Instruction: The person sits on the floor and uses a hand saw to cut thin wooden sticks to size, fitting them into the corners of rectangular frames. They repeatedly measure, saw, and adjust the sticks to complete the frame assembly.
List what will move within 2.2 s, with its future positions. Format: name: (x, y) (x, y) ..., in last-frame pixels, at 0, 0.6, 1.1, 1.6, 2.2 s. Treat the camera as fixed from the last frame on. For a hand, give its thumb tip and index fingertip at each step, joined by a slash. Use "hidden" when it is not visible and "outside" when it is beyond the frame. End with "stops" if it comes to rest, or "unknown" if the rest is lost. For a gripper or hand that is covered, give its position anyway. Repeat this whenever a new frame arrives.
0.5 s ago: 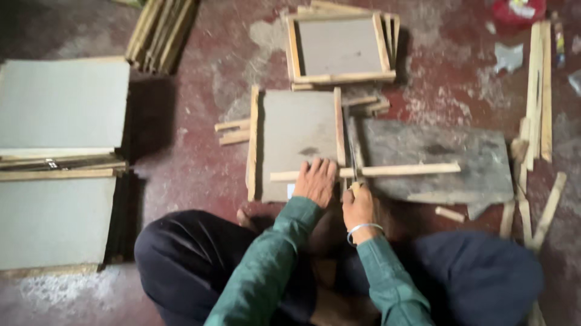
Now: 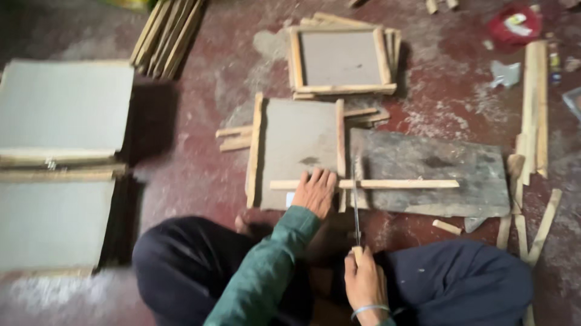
hand saw with wooden handle: (356, 217) (354, 162) (358, 196) (356, 167) (361, 166)
left hand: (329, 185)/(330, 171) (330, 187)/(332, 169) (335, 187)/(335, 175) (332, 196)/(334, 179) (338, 188)/(338, 176)
right hand: (351, 232)/(357, 223) (347, 210)/(353, 214) (352, 214)/(357, 214) (349, 212)/(354, 213) (356, 211)/(360, 214)

